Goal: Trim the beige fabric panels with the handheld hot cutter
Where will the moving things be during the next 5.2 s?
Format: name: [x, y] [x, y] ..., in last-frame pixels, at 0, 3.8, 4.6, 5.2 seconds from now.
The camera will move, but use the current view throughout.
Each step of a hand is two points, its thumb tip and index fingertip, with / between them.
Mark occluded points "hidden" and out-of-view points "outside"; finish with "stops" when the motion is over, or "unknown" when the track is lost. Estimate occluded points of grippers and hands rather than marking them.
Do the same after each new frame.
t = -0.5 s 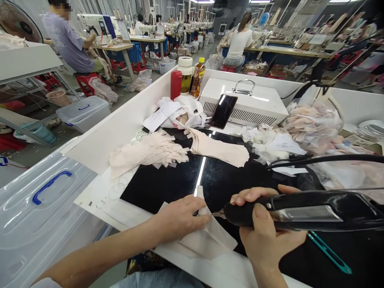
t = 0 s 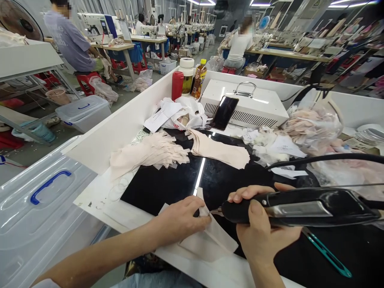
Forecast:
beige fabric panel: [204, 232] [196, 172] [208, 150] [217, 150]
right hand: [247, 194]/[273, 185] [197, 165]/[199, 163] [225, 147]/[227, 145] [220, 161]/[216, 159]

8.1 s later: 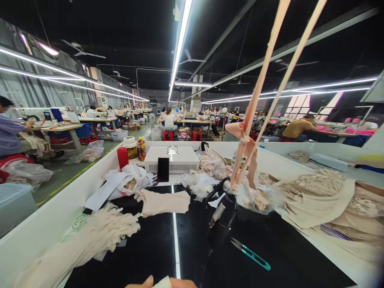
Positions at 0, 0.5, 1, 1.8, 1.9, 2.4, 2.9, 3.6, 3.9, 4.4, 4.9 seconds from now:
black handheld hot cutter: [221, 220] [221, 220] [221, 220] [246, 224] [247, 224] [236, 211] [228, 210] stops
beige fabric panel: hidden hidden [160, 274] outside outside outside stops

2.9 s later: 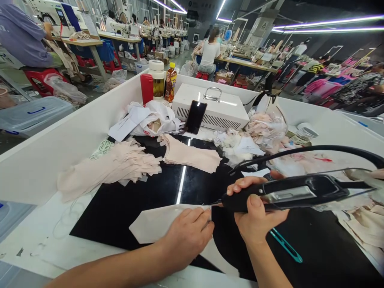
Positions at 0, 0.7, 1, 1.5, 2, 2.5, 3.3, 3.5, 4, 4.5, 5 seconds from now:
black handheld hot cutter: [287, 194] [286, 195] [286, 194] [293, 196] [286, 195] [284, 194] [314, 206] [336, 231] [356, 262] [342, 259] [355, 268]
beige fabric panel: [174, 224] [173, 223] [173, 223] [173, 223] [174, 223] [173, 223] [168, 212] [169, 211] [172, 208] stops
left hand: [209, 230]/[211, 224] [207, 227]/[210, 224] [208, 228]/[210, 225] [207, 227]/[209, 225] [207, 227]/[209, 225] [208, 227]/[209, 225] [204, 214]/[204, 212] [209, 222]/[213, 219] [221, 255]/[219, 243] [220, 254]/[219, 242] [219, 252]/[218, 240]
right hand: [247, 189]/[270, 174] [245, 190]/[269, 175] [245, 190]/[268, 176] [252, 193]/[275, 176] [246, 189]/[271, 176] [245, 188]/[268, 176] [269, 201]/[294, 183] [288, 224]/[312, 202] [306, 252]/[327, 227] [295, 251]/[316, 225] [300, 257]/[317, 228]

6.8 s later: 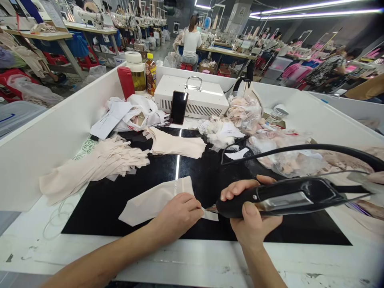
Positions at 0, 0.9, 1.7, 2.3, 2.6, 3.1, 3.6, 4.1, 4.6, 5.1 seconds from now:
black handheld hot cutter: [281, 198] [291, 205] [291, 209] [290, 208] [288, 195] [260, 172] [255, 176] [235, 170] [218, 167] [241, 167]
beige fabric panel: [165, 198] [162, 197] [161, 197] [161, 197] [167, 199] [170, 213] [166, 213] [160, 212] stops
left hand: [200, 213]/[203, 216] [196, 212]/[199, 215] [197, 212]/[198, 216] [197, 212]/[199, 214] [187, 195]/[191, 197] [175, 200]/[174, 207] [189, 210]/[200, 193] [183, 208]/[193, 188] [181, 205]/[196, 186] [181, 206]/[188, 194]
right hand: [243, 197]/[258, 179] [248, 200]/[264, 182] [253, 208]/[269, 188] [249, 204]/[267, 187] [252, 190]/[268, 178] [235, 170]/[250, 160] [227, 177]/[240, 171] [211, 175]/[223, 170] [195, 174]/[208, 170] [215, 171]/[225, 166]

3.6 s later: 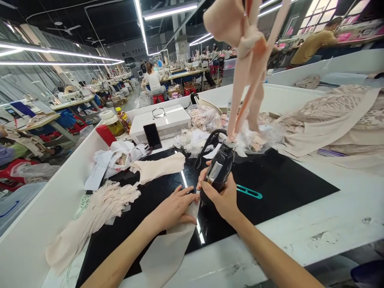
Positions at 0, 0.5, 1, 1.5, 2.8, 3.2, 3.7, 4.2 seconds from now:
black handheld hot cutter: [218, 170] [205, 172] [193, 175] [208, 168] [208, 178] [209, 180] [207, 185] [210, 179]
left hand: [197, 225]/[200, 203] [191, 227]/[194, 202] [189, 223]/[195, 198] [189, 225]/[191, 210] [191, 227]/[196, 201] [190, 228]/[197, 199] [192, 227]/[198, 199] [189, 235]/[190, 233]
right hand: [199, 181]/[209, 171] [188, 184]/[197, 176] [177, 189]/[187, 181] [188, 180]/[197, 172] [189, 188]/[197, 179] [189, 193]/[196, 182] [188, 197]/[195, 184] [189, 192]/[199, 177]

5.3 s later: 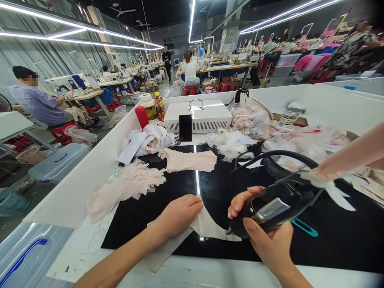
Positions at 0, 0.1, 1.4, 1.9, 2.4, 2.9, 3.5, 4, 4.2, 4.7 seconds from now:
black handheld hot cutter: [273, 208] [276, 209] [242, 169] [233, 169] [228, 170] [228, 170] [235, 174] [241, 178] [244, 179] [239, 182]
left hand: [198, 210]/[204, 209] [198, 210]/[204, 209] [200, 213]/[205, 211] [196, 212]/[203, 209] [195, 213]/[203, 209] [194, 214]/[203, 211] [194, 214]/[203, 212] [196, 215]/[203, 213] [201, 218]/[207, 216] [199, 218]/[207, 219]
right hand: [242, 212]/[250, 192] [245, 214]/[252, 193] [216, 176]/[226, 163] [209, 174]/[222, 165] [204, 175]/[217, 167] [204, 175]/[217, 167] [210, 177]/[223, 169] [214, 180]/[227, 170] [217, 182]/[231, 172] [212, 184]/[225, 175]

